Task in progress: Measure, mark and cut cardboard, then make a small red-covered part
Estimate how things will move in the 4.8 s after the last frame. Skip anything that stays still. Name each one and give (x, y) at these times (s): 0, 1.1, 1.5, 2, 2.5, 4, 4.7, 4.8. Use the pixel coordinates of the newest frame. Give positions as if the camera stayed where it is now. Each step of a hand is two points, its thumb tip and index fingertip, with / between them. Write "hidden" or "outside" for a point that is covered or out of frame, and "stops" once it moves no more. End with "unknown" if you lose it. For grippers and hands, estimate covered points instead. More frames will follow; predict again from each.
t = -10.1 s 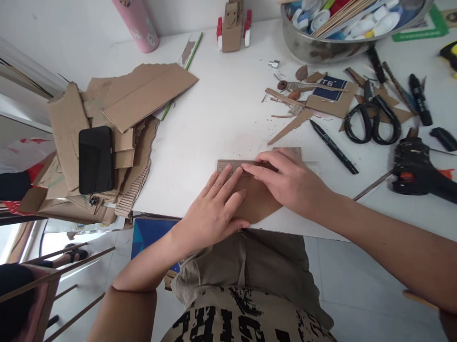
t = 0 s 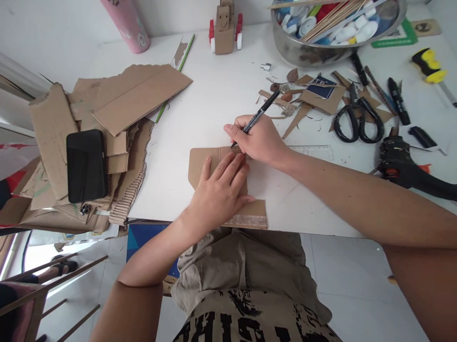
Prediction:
clear plastic ruler: (293, 152) (241, 176) (222, 185) (223, 179) stops
black marker pen: (256, 118) (267, 188) (272, 217) (281, 233) (279, 239) (278, 239) (285, 130) (275, 132)
left hand: (244, 193)/(246, 165) (223, 195)/(219, 161) (221, 194)/(220, 158) (227, 195)/(227, 156) (227, 196)/(229, 157) (229, 198)/(229, 160) stops

